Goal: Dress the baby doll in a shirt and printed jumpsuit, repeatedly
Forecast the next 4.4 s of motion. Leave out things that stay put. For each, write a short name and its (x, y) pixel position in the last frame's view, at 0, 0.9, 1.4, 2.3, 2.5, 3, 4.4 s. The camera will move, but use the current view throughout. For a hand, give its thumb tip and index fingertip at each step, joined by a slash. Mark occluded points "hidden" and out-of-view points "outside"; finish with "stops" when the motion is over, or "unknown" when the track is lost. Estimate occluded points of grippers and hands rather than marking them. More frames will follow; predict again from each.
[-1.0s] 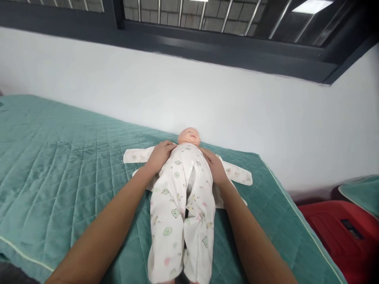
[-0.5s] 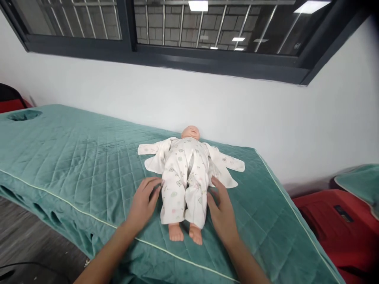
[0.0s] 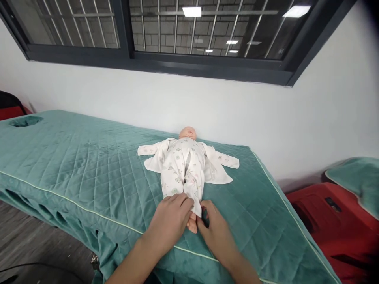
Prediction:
white printed jumpsuit: (184, 170) (183, 178) (182, 170) (188, 178) stops
left hand: (188, 208)/(193, 207) (161, 223)/(168, 211) (166, 211)/(168, 215) (162, 184)/(167, 176) (171, 177)/(177, 175) (181, 174)/(185, 167) (149, 159)/(148, 162)
right hand: (200, 216)/(196, 209) (195, 227)/(187, 214) (183, 209)/(178, 211) (206, 188)/(199, 180) (203, 182)/(196, 180) (208, 184)/(200, 185) (212, 167)/(215, 166)

